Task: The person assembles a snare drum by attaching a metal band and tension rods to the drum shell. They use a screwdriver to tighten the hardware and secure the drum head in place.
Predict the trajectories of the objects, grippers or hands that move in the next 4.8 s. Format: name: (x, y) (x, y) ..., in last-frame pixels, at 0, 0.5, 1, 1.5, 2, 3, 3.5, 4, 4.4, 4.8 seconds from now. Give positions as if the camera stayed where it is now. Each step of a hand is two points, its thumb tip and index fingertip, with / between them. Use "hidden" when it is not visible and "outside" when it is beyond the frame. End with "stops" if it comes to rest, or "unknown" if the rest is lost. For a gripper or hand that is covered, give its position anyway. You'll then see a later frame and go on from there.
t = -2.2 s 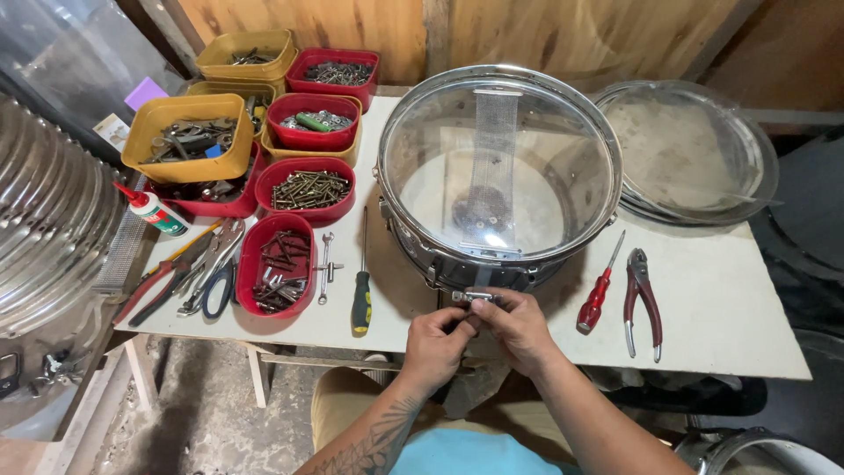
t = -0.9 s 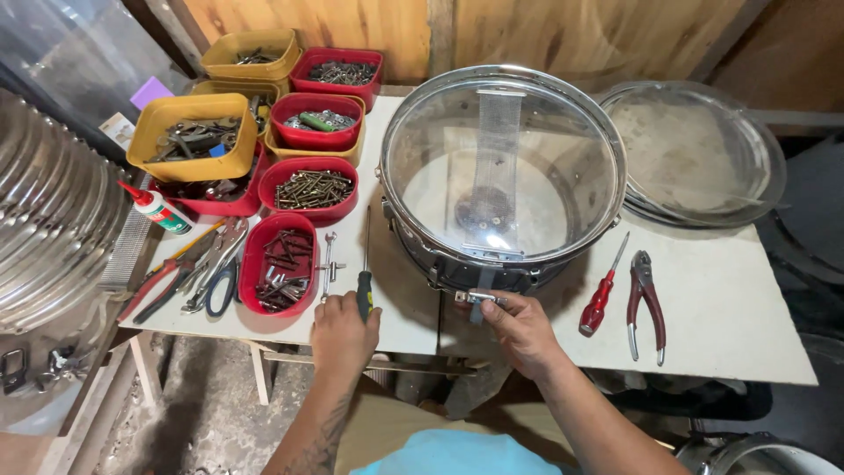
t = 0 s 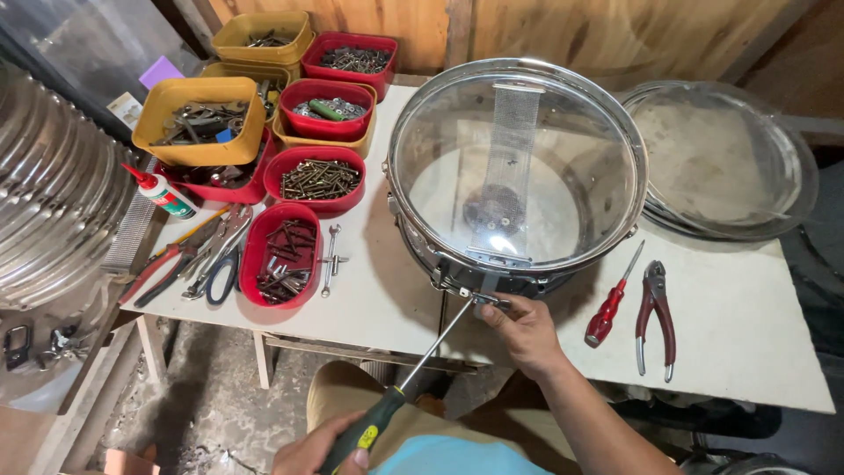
green and yellow screwdriver: (384, 408) (387, 415) (386, 414) (386, 413) (391, 417) (394, 417) (390, 418) (376, 422) (391, 430) (393, 426)
left hand: (359, 446)/(360, 411) (362, 454)/(367, 426) (360, 450)/(367, 426) (358, 451)/(366, 424) (354, 439)/(375, 434) (382, 456)/(369, 432) (386, 454)/(369, 418) (368, 456)/(348, 420) (380, 465)/(361, 426) (381, 462)/(368, 424)

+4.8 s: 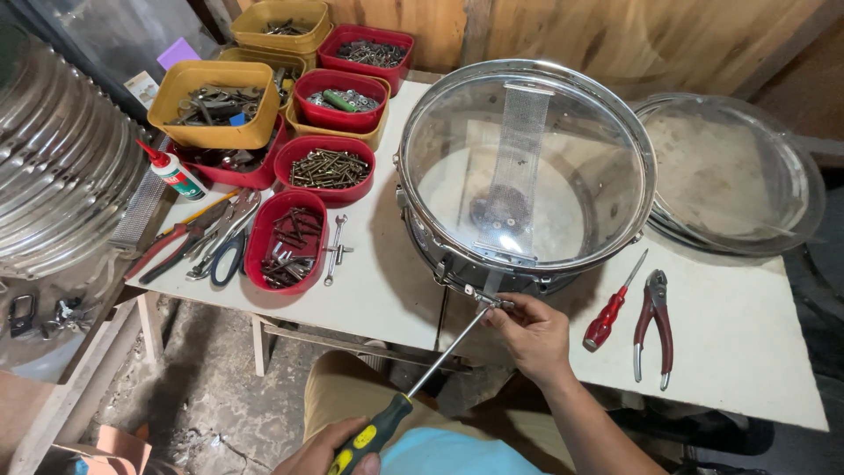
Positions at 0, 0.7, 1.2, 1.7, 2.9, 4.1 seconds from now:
left hand: (376, 449)/(364, 412) (376, 446)/(367, 411) (358, 420)/(385, 420) (387, 436)/(383, 397) (378, 439)/(389, 412) (394, 435)/(387, 396)

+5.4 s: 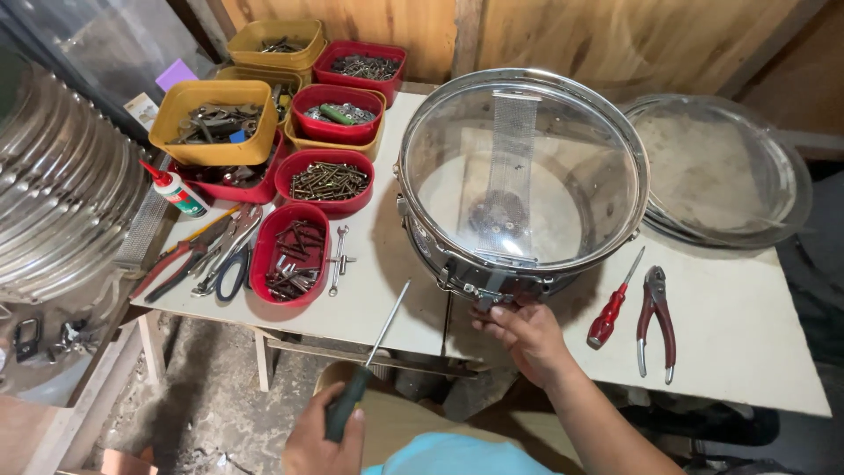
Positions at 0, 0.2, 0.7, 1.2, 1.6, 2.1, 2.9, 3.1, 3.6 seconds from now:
green and yellow screwdriver: (355, 387) (362, 361) (372, 326) stops
chrome snare strainer clamp: (484, 296) (485, 291) (497, 282) (497, 280) (497, 280) (497, 280) hidden hidden hidden
left hand: (357, 411)/(341, 383) (365, 382)/(348, 359) (390, 340)/(369, 311) (496, 333)/(488, 297) (498, 334)/(491, 295) (500, 336)/(489, 294) (498, 331)/(490, 290) (500, 332)/(491, 290) (497, 294)/(489, 286)
right hand: (493, 311)/(509, 319) (483, 305)/(497, 318) (489, 286)/(488, 291) (493, 291)/(495, 292) (492, 293)/(494, 292) (495, 311)/(499, 331) (520, 253)/(503, 247) (517, 253)/(502, 243) (511, 253)/(500, 239)

